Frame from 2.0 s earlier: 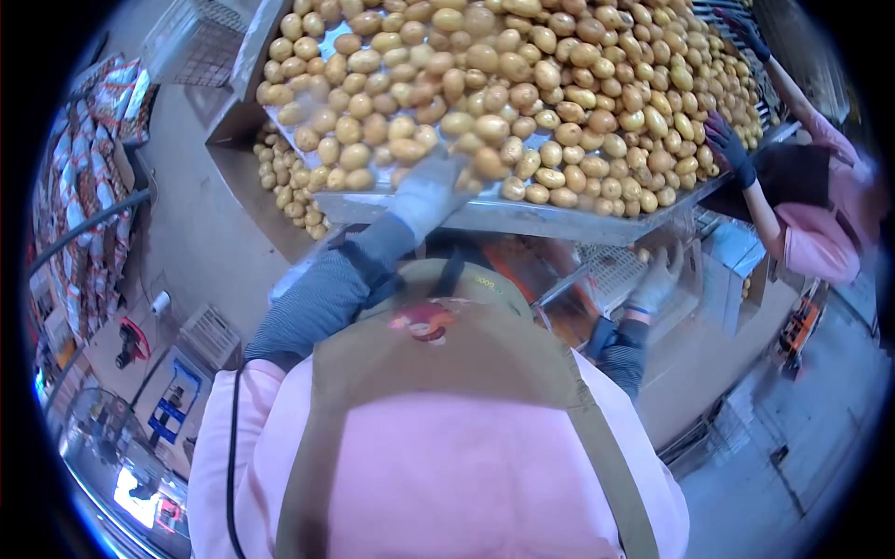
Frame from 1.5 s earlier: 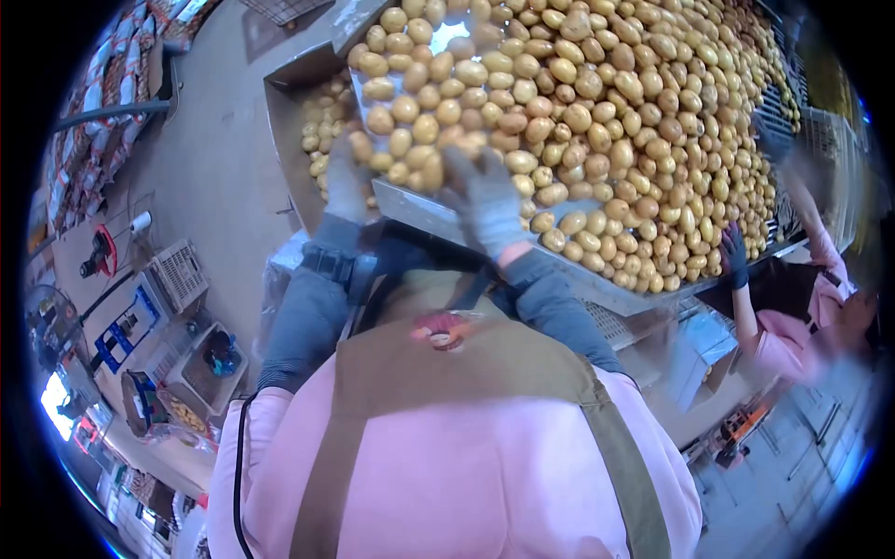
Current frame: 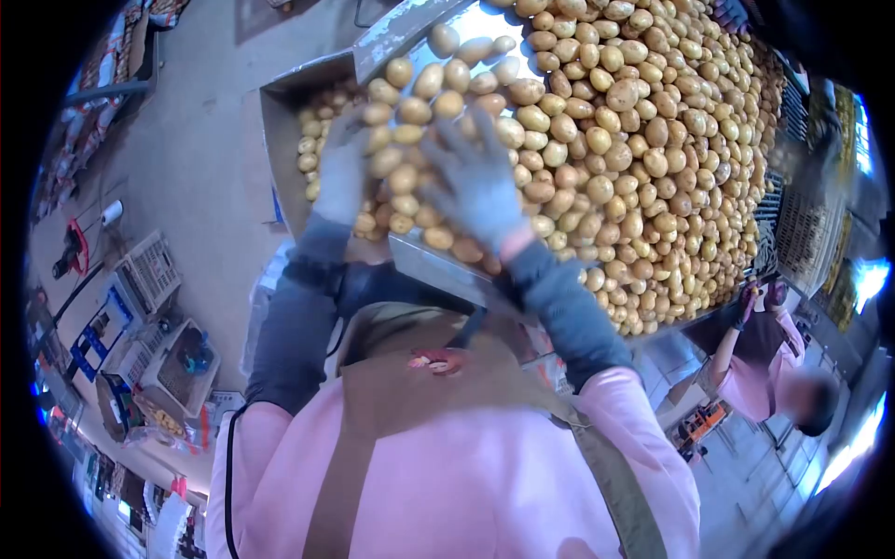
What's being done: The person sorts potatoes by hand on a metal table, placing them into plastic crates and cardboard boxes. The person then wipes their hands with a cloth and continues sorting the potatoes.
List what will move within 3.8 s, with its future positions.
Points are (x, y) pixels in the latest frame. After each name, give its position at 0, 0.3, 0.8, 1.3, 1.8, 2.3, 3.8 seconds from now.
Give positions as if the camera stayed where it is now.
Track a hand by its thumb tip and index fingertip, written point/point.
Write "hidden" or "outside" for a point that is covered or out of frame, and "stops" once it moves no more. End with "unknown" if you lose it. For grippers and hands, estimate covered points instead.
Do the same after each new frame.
small round potato: hidden hidden hidden hidden (592, 300) (558, 313) hidden
left hand: (372, 126)/(372, 108) (382, 140)/(379, 123) (385, 144)/(384, 124) (476, 156)/(471, 128) (561, 82)/(560, 64) (549, 55)/(551, 39) (384, 157)/(379, 142)
right hand: (432, 178)/(436, 137) (442, 233)/(438, 202) (497, 56)/(496, 36) (508, 229)/(516, 202) (593, 283)/(586, 270) (556, 307)/(569, 285) (424, 205)/(415, 169)

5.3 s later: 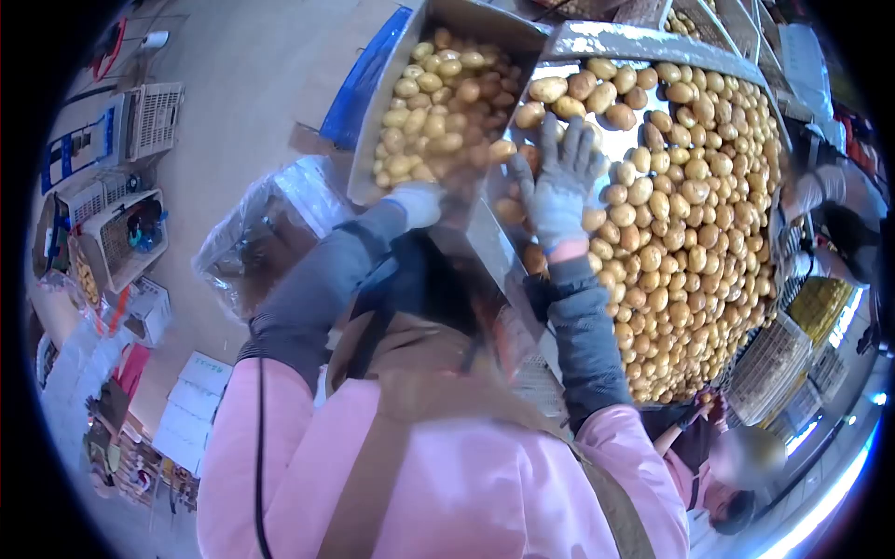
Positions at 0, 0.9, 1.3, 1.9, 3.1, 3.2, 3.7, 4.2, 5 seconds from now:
cardboard box of potatoes: (445, 112) (446, 107) (415, 101) (367, 93) outside stops
empty plastic-lined cardboard box: (270, 245) (270, 245) (270, 245) (270, 245) outside (581, 6) outside outside (547, 418)
left hand: (441, 208)/(440, 204) (369, 161)/(358, 159) (317, 83)/(316, 82) (259, 115)/(252, 118) outside outside outside outside (304, 459)/(336, 456)
right hand: (516, 159)/(552, 120) (496, 146)/(530, 111) (509, 135)/(535, 103) (507, 133)/(535, 101) (514, 136)/(542, 103) (517, 135)/(544, 102) (528, 137)/(553, 105) (534, 143)/(559, 109) (533, 165)/(548, 149)

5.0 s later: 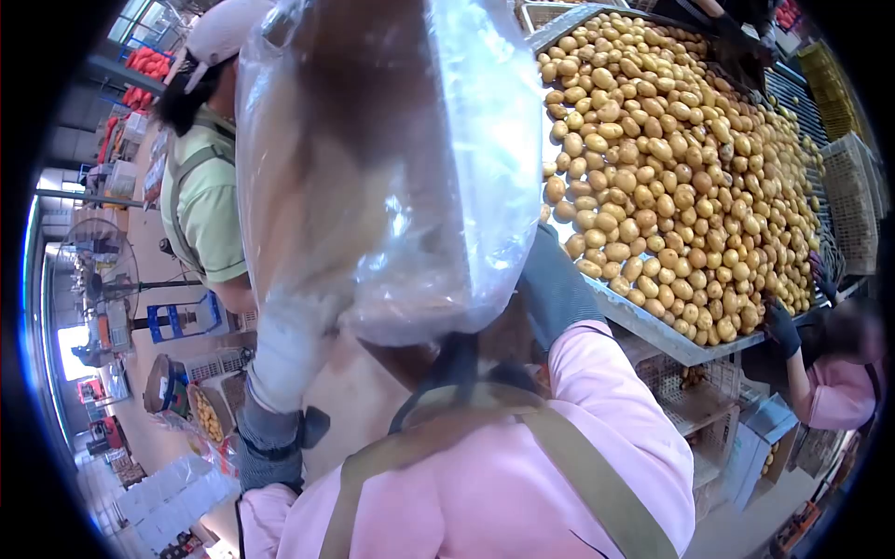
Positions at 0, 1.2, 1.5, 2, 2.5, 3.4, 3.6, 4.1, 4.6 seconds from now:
empty plastic-lined cardboard box: (385, 168) (356, 199) (424, 189) (434, 178) (439, 144) stops
left hand: (332, 318)/(344, 290) (351, 304)/(352, 295) (423, 267)/(424, 262) (458, 256)/(459, 246) (500, 191)/(500, 178) (555, 143)/(563, 128) (592, 127)/(596, 109) (574, 139)/(575, 141) (682, 191)/(694, 180)
right hand: (479, 177)/(485, 164) (472, 171)/(471, 147) (505, 187)/(515, 163) (537, 186)/(544, 158) (559, 162)/(564, 143) (570, 178)/(585, 152) (644, 231)/(675, 221) (705, 221)/(715, 221) (658, 238)/(654, 229)

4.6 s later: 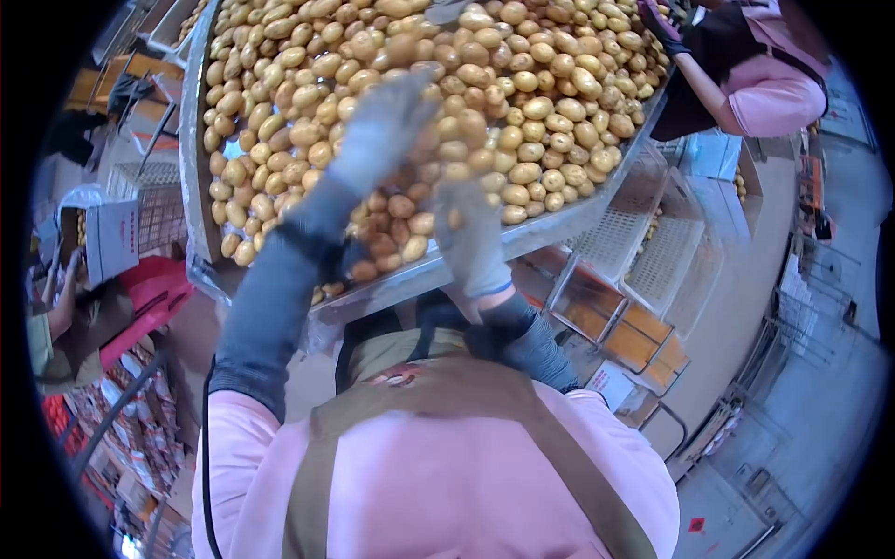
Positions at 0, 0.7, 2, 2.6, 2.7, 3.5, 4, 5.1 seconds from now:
handful of yellow potatoes: hidden hidden (514, 216) (360, 276) (376, 296) (492, 268) (501, 284) (559, 287)
left hand: (428, 113)/(433, 83) (237, 160)/(243, 144) (293, 279)/(270, 262) (331, 262)/(318, 251) (358, 295)/(345, 286) (374, 246)/(357, 230) (403, 209)/(380, 203) (377, 149)/(365, 136)
right hand: (446, 202)/(436, 190) (562, 163)/(566, 143) (518, 197)/(507, 181) (337, 288)/(340, 245) (358, 308)/(354, 273) (520, 234)/(472, 235) (532, 258)/(486, 248) (561, 286)/(554, 252)

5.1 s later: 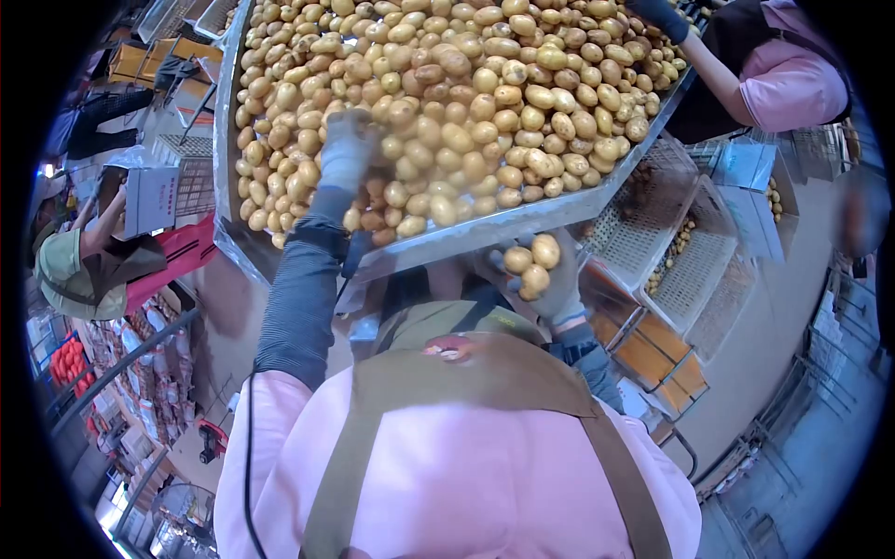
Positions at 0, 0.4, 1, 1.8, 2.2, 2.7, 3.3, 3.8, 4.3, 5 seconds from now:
handful of yellow potatoes: (533, 264) (560, 282) (583, 318) hidden hidden hidden hidden hidden hidden hidden
left hand: (376, 127)/(367, 116) (446, 75)/(436, 64) (455, 103)/(456, 87) (432, 92)/(439, 75) (497, 255)/(494, 223) (314, 278)/(321, 268) (286, 231)/(292, 219) (268, 260)/(265, 252) (251, 247)/(255, 232) (240, 223)/(246, 211)
right hand: (532, 262)/(533, 229) (559, 276)/(552, 256) (605, 319)/(589, 307) (703, 248)/(696, 230) (631, 260)/(616, 252) (397, 140)/(389, 106) (554, 289)/(542, 293) (678, 335)/(686, 331) (286, 200)/(268, 194) (260, 161)/(253, 153)

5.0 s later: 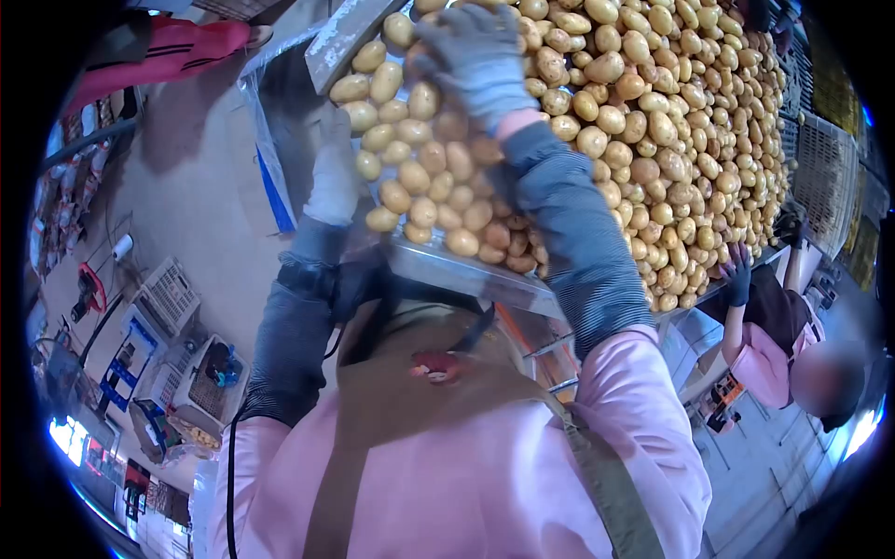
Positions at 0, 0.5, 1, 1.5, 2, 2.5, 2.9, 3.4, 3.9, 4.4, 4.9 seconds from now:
round tan potato: hidden hidden (470, 45) (539, 188) hidden hidden hidden hidden hidden hidden hidden
left hand: (343, 113)/(349, 93) (427, 42)/(422, 12) (471, 65)/(471, 22) (517, 215)/(535, 164) (486, 125)/(480, 113) (527, 186)/(520, 169) (534, 177)/(533, 165) (537, 157)/(531, 154) (547, 226)/(557, 207) (563, 325)/(572, 299) (522, 227)/(519, 211)
right hand: (442, 57)/(442, 38) (578, 71)/(595, 44) (613, 97)/(624, 74) (520, 206)/(537, 160) (622, 385)/(618, 382) (577, 233)/(588, 211) (657, 155)/(676, 137) (543, 191)/(542, 178) (629, 355)/(626, 349) (582, 317)/(591, 295) (608, 320)/(620, 306)

